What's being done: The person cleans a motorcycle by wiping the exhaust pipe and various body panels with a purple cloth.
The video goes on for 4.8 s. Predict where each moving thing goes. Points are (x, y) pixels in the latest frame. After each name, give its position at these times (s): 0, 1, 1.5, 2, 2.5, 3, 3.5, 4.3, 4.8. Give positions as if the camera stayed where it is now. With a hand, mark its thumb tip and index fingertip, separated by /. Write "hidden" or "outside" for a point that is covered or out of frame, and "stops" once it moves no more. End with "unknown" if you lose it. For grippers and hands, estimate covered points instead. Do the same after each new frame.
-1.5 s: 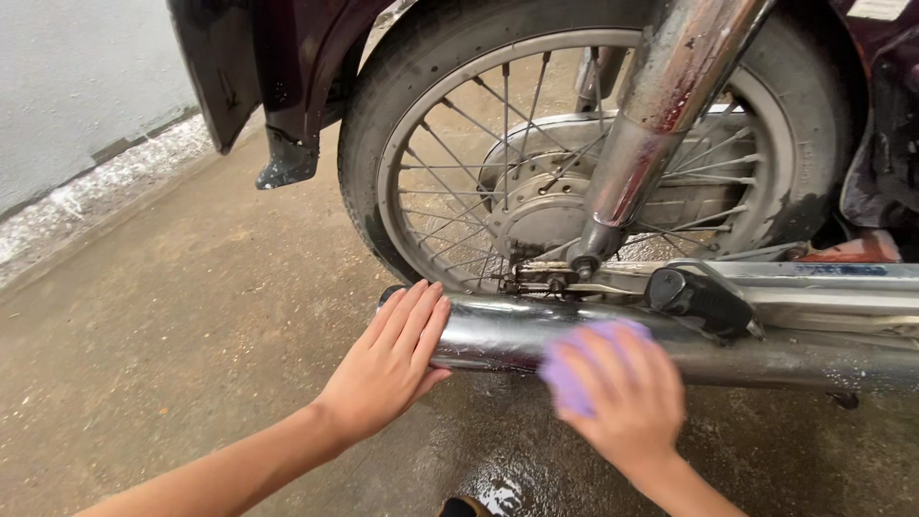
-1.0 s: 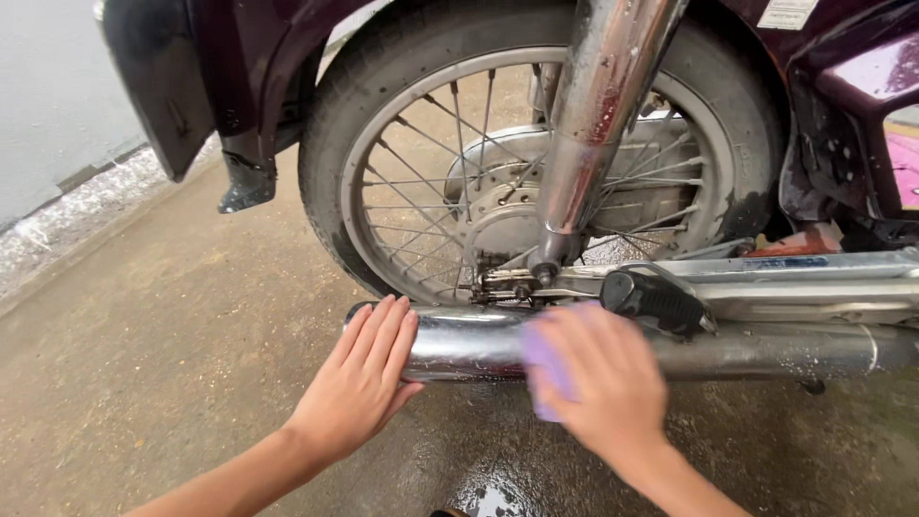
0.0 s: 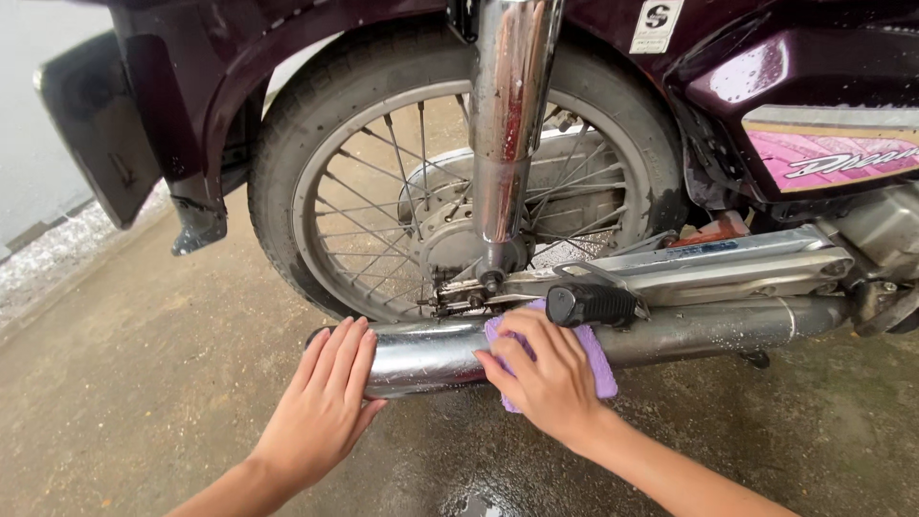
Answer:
purple cloth: (549, 355) (534, 346) (507, 351) (448, 361) (444, 358) (424, 370) (401, 375) (507, 371) (503, 371)
left hand: (391, 403)/(371, 335) (391, 403)/(372, 333) (391, 405)/(373, 334) (394, 408)/(379, 335) (393, 408)/(375, 331) (395, 410)/(372, 334) (379, 386)/(372, 334) (387, 399)/(361, 330) (378, 391)/(363, 329)
right hand: (478, 357)/(494, 347) (500, 383)/(507, 316) (491, 395)/(473, 329) (458, 399)/(436, 340) (444, 385)/(406, 342) (423, 402)/(380, 370) (362, 404)/(347, 369) (488, 397)/(486, 351) (474, 397)/(481, 346)

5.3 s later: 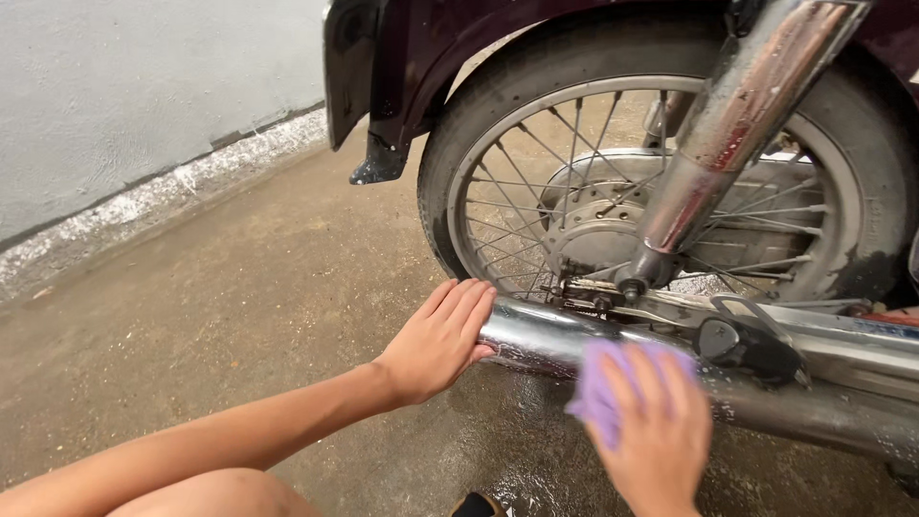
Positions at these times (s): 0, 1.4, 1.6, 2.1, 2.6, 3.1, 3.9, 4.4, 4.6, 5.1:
purple cloth: (620, 385) (520, 335) (619, 380) (574, 355) (556, 336) (543, 335) (651, 383) (745, 440) (839, 453) outside
left hand: (496, 352)/(493, 292) (503, 363)/(491, 293) (502, 364)/(491, 292) (505, 360)/(495, 290) (508, 361)/(498, 290) (502, 358)/(493, 291) (500, 366)/(499, 295) (602, 421)/(668, 391) (667, 436)/(736, 418) (745, 427)/(729, 374)
right hand: (573, 404)/(605, 354) (502, 331)/(499, 296) (586, 402)/(592, 354) (538, 370)/(543, 321) (508, 333)/(521, 294) (512, 343)/(519, 301) (616, 400)/(628, 348) (705, 423)/(716, 420) (836, 463)/(869, 432) outside

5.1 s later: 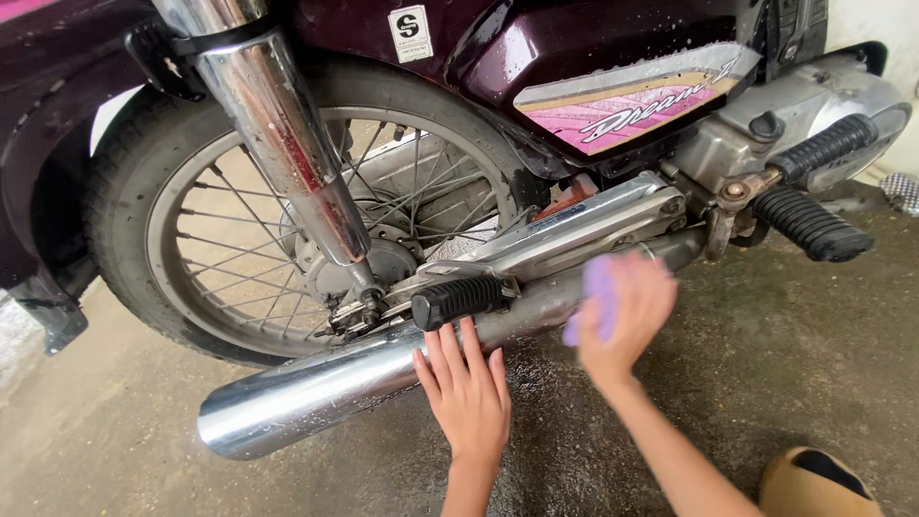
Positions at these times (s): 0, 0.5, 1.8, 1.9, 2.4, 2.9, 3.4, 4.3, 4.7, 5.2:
purple cloth: (600, 300) (598, 301) (624, 287) (557, 311) (597, 298) (648, 290) (634, 297) (556, 325) (529, 330) (525, 332)
left hand: (497, 352)/(466, 320) (496, 350)/(467, 322) (491, 359)/(467, 322) (490, 356)/(465, 320) (489, 362)/(466, 322) (494, 358)/(470, 320) (514, 353)/(481, 320) (502, 353)/(476, 318) (489, 370)/(477, 328) (486, 387)/(471, 331)
right hand: (603, 282)/(625, 273) (574, 305)/(585, 270) (605, 274)/(639, 247) (537, 313)/(548, 279) (566, 298)/(601, 263) (649, 278)/(679, 252) (632, 290)/(660, 262) (546, 353)/(547, 300) (499, 340)/(526, 299) (503, 334)/(525, 293)

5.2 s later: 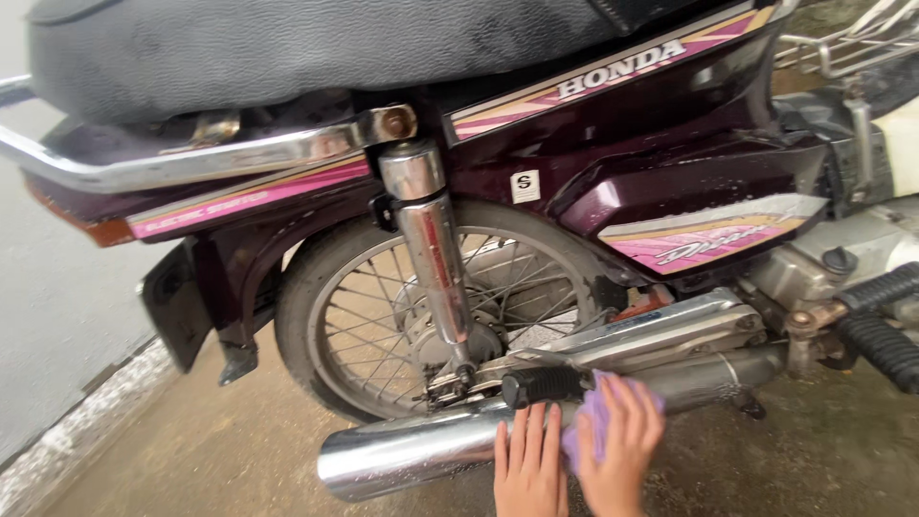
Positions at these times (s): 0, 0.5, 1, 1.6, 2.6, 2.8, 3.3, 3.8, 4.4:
purple cloth: (603, 418) (611, 415) (610, 410) (662, 400) (549, 447) (525, 445) (421, 437) (433, 454) (644, 255)
left hand: (564, 465)/(554, 409) (544, 457)/(548, 415) (546, 448)/(547, 411) (537, 454)/(546, 415) (420, 484)/(416, 422) (417, 485)/(415, 422) (408, 484)/(387, 423) (409, 495)/(389, 427) (535, 409)/(555, 347)
right hand: (582, 417)/(605, 382) (599, 413)/(614, 381) (601, 403)/(607, 370) (672, 399)/(668, 367) (553, 482)/(550, 450) (510, 464)/(507, 435) (396, 437)/(396, 414) (408, 454)/(396, 460) (595, 272)/(556, 255)

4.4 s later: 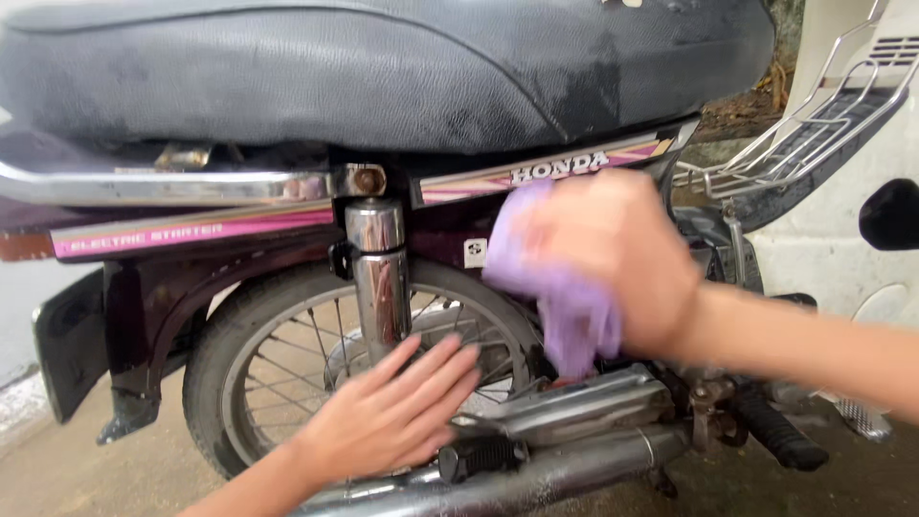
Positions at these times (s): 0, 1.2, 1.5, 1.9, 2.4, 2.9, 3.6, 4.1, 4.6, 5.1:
purple cloth: (553, 276) (572, 270) (637, 252) (640, 292) (662, 291) (665, 275) (627, 301) (635, 247) (627, 259) (636, 295)
left hand: (457, 439)/(480, 374) (519, 329)/(515, 263) (532, 330)/(516, 263) (528, 330)/(518, 263) (529, 333)/(522, 263) (523, 332)/(519, 263) (541, 339)/(530, 261) (591, 340)/(590, 259) (599, 309)/(602, 238) (598, 310)/(604, 239)
right hand: (515, 285)/(485, 274) (554, 300)/(533, 285) (637, 285)/(619, 280) (636, 281)/(601, 328) (659, 279)/(628, 325) (673, 278)/(632, 307) (640, 327)/(585, 335) (616, 233)/(653, 201) (616, 244)/(638, 210) (664, 255)/(652, 269)

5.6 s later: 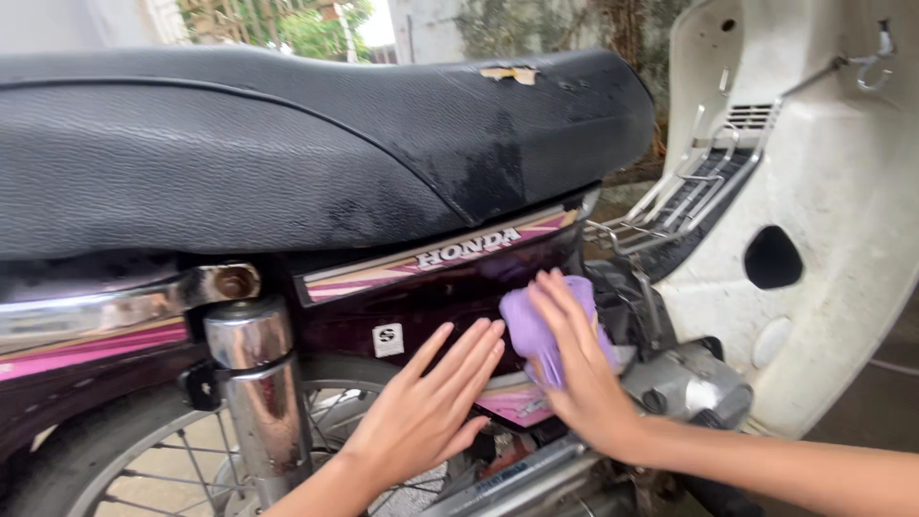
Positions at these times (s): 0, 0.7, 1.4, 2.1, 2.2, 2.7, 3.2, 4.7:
purple cloth: (553, 327) (484, 302) (509, 280) (306, 324) (334, 325) (341, 323) (348, 311) (356, 367)
left hand: (486, 422)/(504, 342) (379, 399)/(393, 320) (382, 386)/(360, 303) (339, 391)/(270, 319) (325, 401)/(271, 334) (316, 409)/(265, 342) (326, 392)/(282, 325) (352, 423)/(322, 337)
right hand: (529, 355)/(528, 292) (480, 302)/(436, 335) (480, 268)/(472, 263) (288, 326)/(268, 310) (334, 337)/(293, 328) (362, 305)/(301, 351) (359, 306)/(300, 324) (348, 363)/(346, 362)

